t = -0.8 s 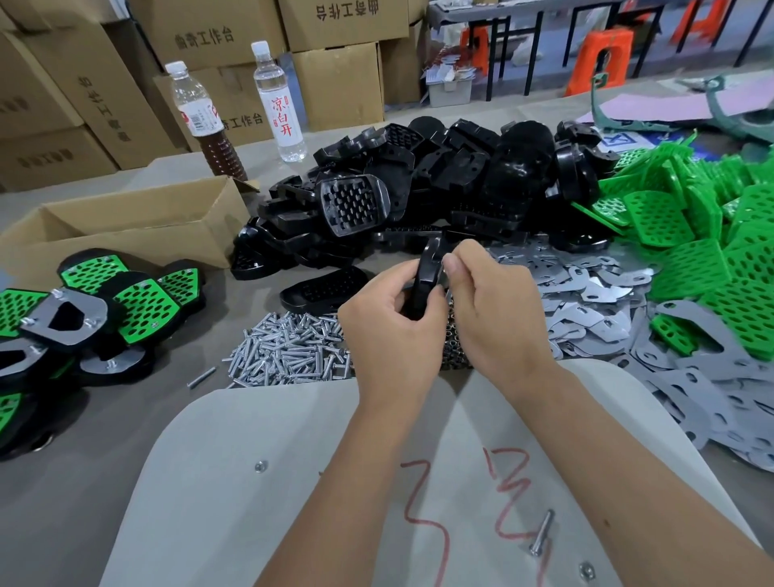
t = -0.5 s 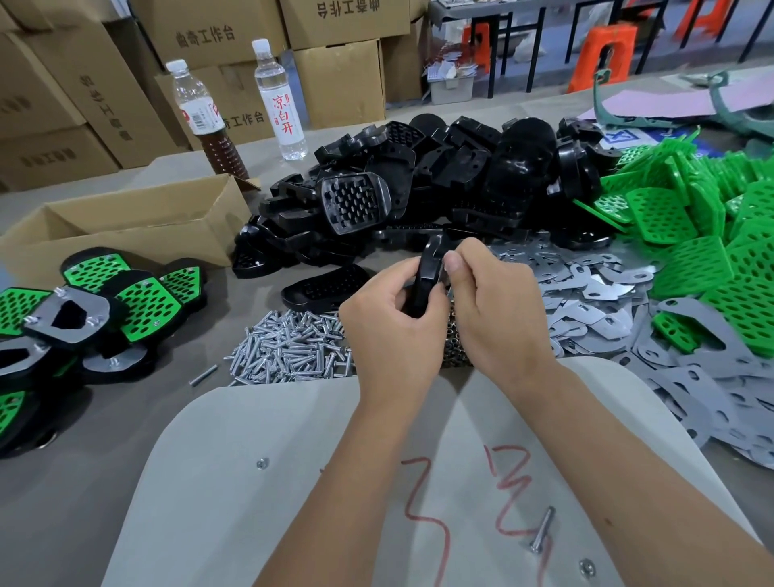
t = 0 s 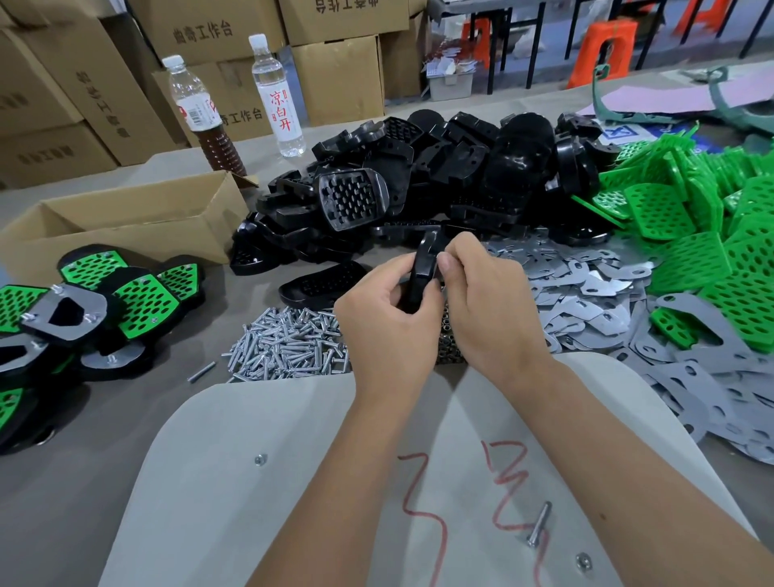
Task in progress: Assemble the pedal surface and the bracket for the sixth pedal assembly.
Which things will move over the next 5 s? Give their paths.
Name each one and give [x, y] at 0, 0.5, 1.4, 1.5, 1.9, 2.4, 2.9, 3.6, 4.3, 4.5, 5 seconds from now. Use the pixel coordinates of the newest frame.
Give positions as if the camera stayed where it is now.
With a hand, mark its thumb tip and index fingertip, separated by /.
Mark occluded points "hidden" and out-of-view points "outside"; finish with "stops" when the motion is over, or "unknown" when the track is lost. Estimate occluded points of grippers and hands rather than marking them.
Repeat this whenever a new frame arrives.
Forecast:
black pedal assembly with metal bracket and green tread: [422, 270] [429, 265] [428, 263] [429, 261] [429, 263] [405, 269] [408, 250] [391, 238] [389, 252] [391, 256] [401, 257]
left hand: [431, 277]/[440, 264] [436, 271]/[445, 259] [430, 269]/[433, 272] [431, 271]/[438, 264] [431, 274]/[432, 249] [383, 271]/[380, 271] [395, 260]/[385, 260] [393, 274]/[388, 265] [395, 274]/[393, 280] [400, 276]/[397, 280] [412, 284]/[401, 293]
right hand: [446, 252]/[454, 275] [457, 245]/[459, 279] [454, 252]/[460, 279] [458, 250]/[460, 270] [456, 257]/[459, 282] [451, 297]/[452, 290] [445, 263]/[429, 288] [453, 285]/[453, 294] [448, 284]/[443, 287] [440, 272]/[431, 262] [424, 289]/[422, 287]

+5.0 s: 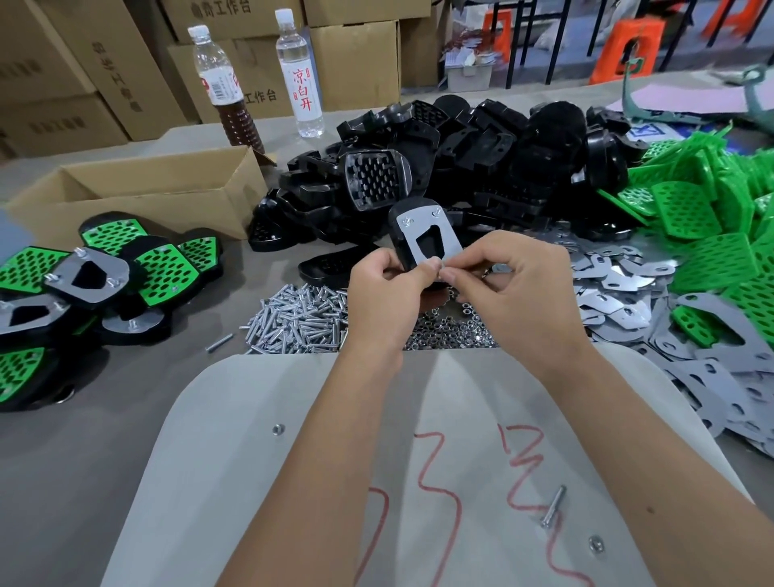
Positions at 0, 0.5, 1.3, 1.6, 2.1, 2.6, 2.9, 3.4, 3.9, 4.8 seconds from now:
black pedal assembly with metal bracket and green tread: [426, 240] [423, 243] [433, 246] [424, 242] [414, 244] [429, 241] [421, 240] [442, 232] [444, 245] [354, 258]
left hand: [433, 267]/[423, 276] [433, 271]/[413, 285] [440, 274]/[417, 288] [434, 268]/[416, 284] [424, 264]/[411, 276] [440, 265]/[422, 282] [445, 254]/[425, 283] [459, 257]/[447, 279] [422, 230]/[439, 276] [320, 262]/[340, 262]
right hand: [447, 273]/[445, 270] [448, 275]/[445, 272] [445, 275]/[462, 282] [447, 273]/[443, 262] [494, 226]/[490, 291] [454, 266]/[472, 272] [453, 255]/[468, 278] [487, 246]/[491, 288] [455, 256]/[457, 256] [375, 275]/[372, 238]

